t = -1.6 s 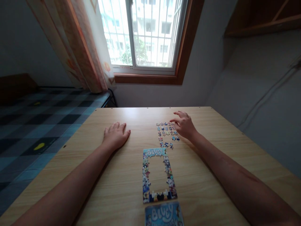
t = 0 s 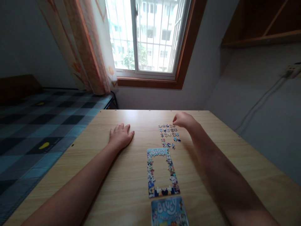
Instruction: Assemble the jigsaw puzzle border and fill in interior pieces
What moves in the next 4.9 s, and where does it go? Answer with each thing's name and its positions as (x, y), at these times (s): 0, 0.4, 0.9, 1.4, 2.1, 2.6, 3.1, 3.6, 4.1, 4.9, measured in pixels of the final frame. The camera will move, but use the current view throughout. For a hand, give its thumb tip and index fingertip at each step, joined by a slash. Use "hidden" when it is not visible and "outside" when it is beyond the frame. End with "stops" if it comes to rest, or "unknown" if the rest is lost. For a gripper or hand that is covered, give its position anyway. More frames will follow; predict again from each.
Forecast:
light blue jigsaw piece: (161, 131) (161, 131) (161, 131) (161, 131) (160, 131) (154, 132) (152, 136) (152, 140) (148, 136) (147, 136)
left hand: (133, 131)/(129, 126) (133, 131)/(129, 126) (133, 131)/(129, 126) (133, 131)/(129, 126) (133, 131)/(129, 126) (133, 132)/(129, 127) (133, 131)/(129, 127) (134, 132)/(132, 127) (147, 137)/(148, 139) (146, 134)/(147, 139)
right hand: (174, 125)/(173, 125) (172, 127)/(171, 127) (172, 129)/(171, 128) (167, 127)/(164, 127) (161, 131)/(160, 131) (157, 132)/(153, 130) (155, 136)/(153, 136) (156, 141)/(155, 142) (149, 138)/(148, 137) (149, 137)/(148, 138)

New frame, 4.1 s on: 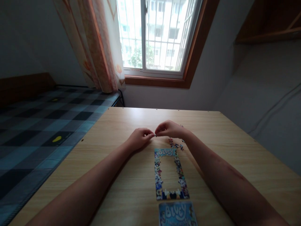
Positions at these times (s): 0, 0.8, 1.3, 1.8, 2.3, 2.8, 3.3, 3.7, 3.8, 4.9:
light blue jigsaw piece: (155, 135) (154, 134) (160, 151) (165, 155) (162, 159) stops
turquoise jigsaw piece: (185, 136) (185, 136) (185, 136) (185, 136) (185, 136) (185, 136) (185, 136) (185, 136) (185, 136) (196, 136)
left hand: (155, 135)/(154, 138) (153, 132)/(153, 138) (154, 137)/(156, 136) (159, 147)/(161, 134) (160, 153)/(162, 137) (161, 151)/(161, 137) (166, 151)/(164, 135) (168, 156)/(163, 136) (168, 156)/(163, 136) (159, 137)/(159, 130)
right hand: (156, 136)/(155, 135) (157, 136)/(155, 137) (161, 152)/(160, 153) (165, 155)/(165, 156) (164, 159)/(163, 163) (168, 154)/(164, 155) (194, 127)/(190, 129) (193, 125)/(189, 127) (192, 126)/(188, 127) (198, 136)/(197, 136)

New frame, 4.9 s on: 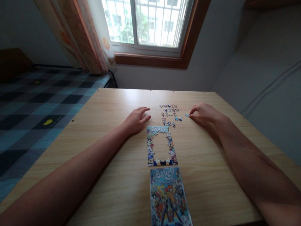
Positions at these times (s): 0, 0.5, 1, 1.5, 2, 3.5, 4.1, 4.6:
turquoise jigsaw piece: (187, 116) (189, 117) (170, 113) (161, 118) (160, 119) (158, 134) stops
left hand: (151, 117)/(151, 111) (149, 115)/(150, 111) (154, 118)/(156, 113) (160, 120)/(160, 117) (159, 121)/(159, 119) (155, 132)/(159, 114) (158, 131)/(158, 113) (159, 132)/(157, 114)
right hand: (190, 115)/(189, 115) (190, 118)/(188, 118) (171, 114)/(173, 114) (161, 119)/(164, 120) (163, 119)/(164, 118) (160, 136)/(158, 139) (191, 103)/(188, 102) (185, 109)/(180, 108)

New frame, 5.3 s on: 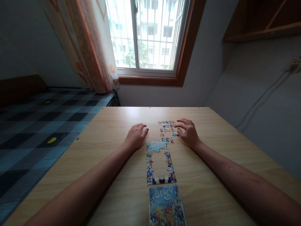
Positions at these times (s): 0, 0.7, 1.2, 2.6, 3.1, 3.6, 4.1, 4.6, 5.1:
pale blue patterned jigsaw piece: (168, 126) (168, 126) (168, 126) (168, 125) (166, 122) (162, 137) (164, 142) (163, 140) (165, 146)
left hand: (147, 129)/(147, 127) (146, 132)/(147, 129) (146, 133)/(147, 129) (147, 134)/(147, 129) (146, 131)/(148, 128) (162, 143)/(162, 141) (163, 146)/(164, 145) (161, 142)/(162, 144) (165, 146)/(165, 146)
right hand: (179, 129)/(175, 128) (186, 123)/(182, 121) (184, 115)/(182, 113) (167, 126)/(169, 126) (166, 121)/(167, 122) (165, 141)/(163, 138) (165, 147)/(163, 140) (169, 141)/(166, 137) (167, 148)/(166, 143)

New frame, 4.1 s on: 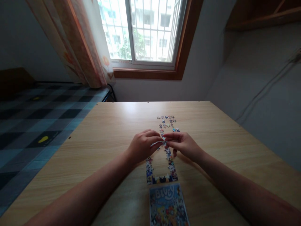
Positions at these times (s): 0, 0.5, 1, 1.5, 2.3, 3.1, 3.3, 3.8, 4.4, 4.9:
pale blue patterned jigsaw piece: (164, 139) (162, 137) (165, 143) (165, 141) (164, 143) (161, 147) stops
left hand: (163, 143)/(164, 142) (161, 139)/(162, 141) (164, 143)/(165, 143) (164, 142)/(164, 144) (157, 138)/(159, 140) (152, 145)/(160, 147) (152, 146)/(159, 148) (152, 145)/(159, 147) (152, 148)/(162, 149) (153, 148)/(161, 150)
right hand: (165, 144)/(162, 137) (169, 138)/(166, 134) (167, 145)/(166, 140) (167, 142)/(167, 140) (167, 146)/(164, 146) (163, 148)/(162, 151) (164, 148)/(163, 151) (166, 144)/(163, 146) (168, 147)/(167, 151) (167, 147)/(167, 152)

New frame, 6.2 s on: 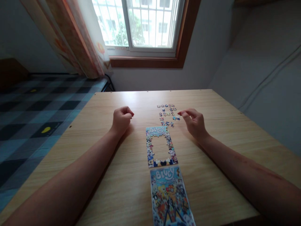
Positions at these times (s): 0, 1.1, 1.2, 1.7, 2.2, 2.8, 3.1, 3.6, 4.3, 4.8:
left hand: (130, 117)/(133, 116) (127, 117)/(130, 114) (127, 117)/(130, 114) (126, 116)/(130, 114) (126, 116)/(130, 114) (127, 116)/(130, 114) (127, 116)/(130, 115) (128, 117)/(132, 115) (134, 118)/(139, 119) (136, 118)/(139, 119)
right hand: (183, 112)/(178, 115) (185, 109)/(181, 111) (185, 109)/(181, 111) (184, 109)/(180, 112) (183, 109)/(179, 112) (182, 110)/(178, 112) (175, 116)/(173, 118) (174, 121)/(170, 120) (177, 118)/(172, 119) (181, 114)/(177, 114)

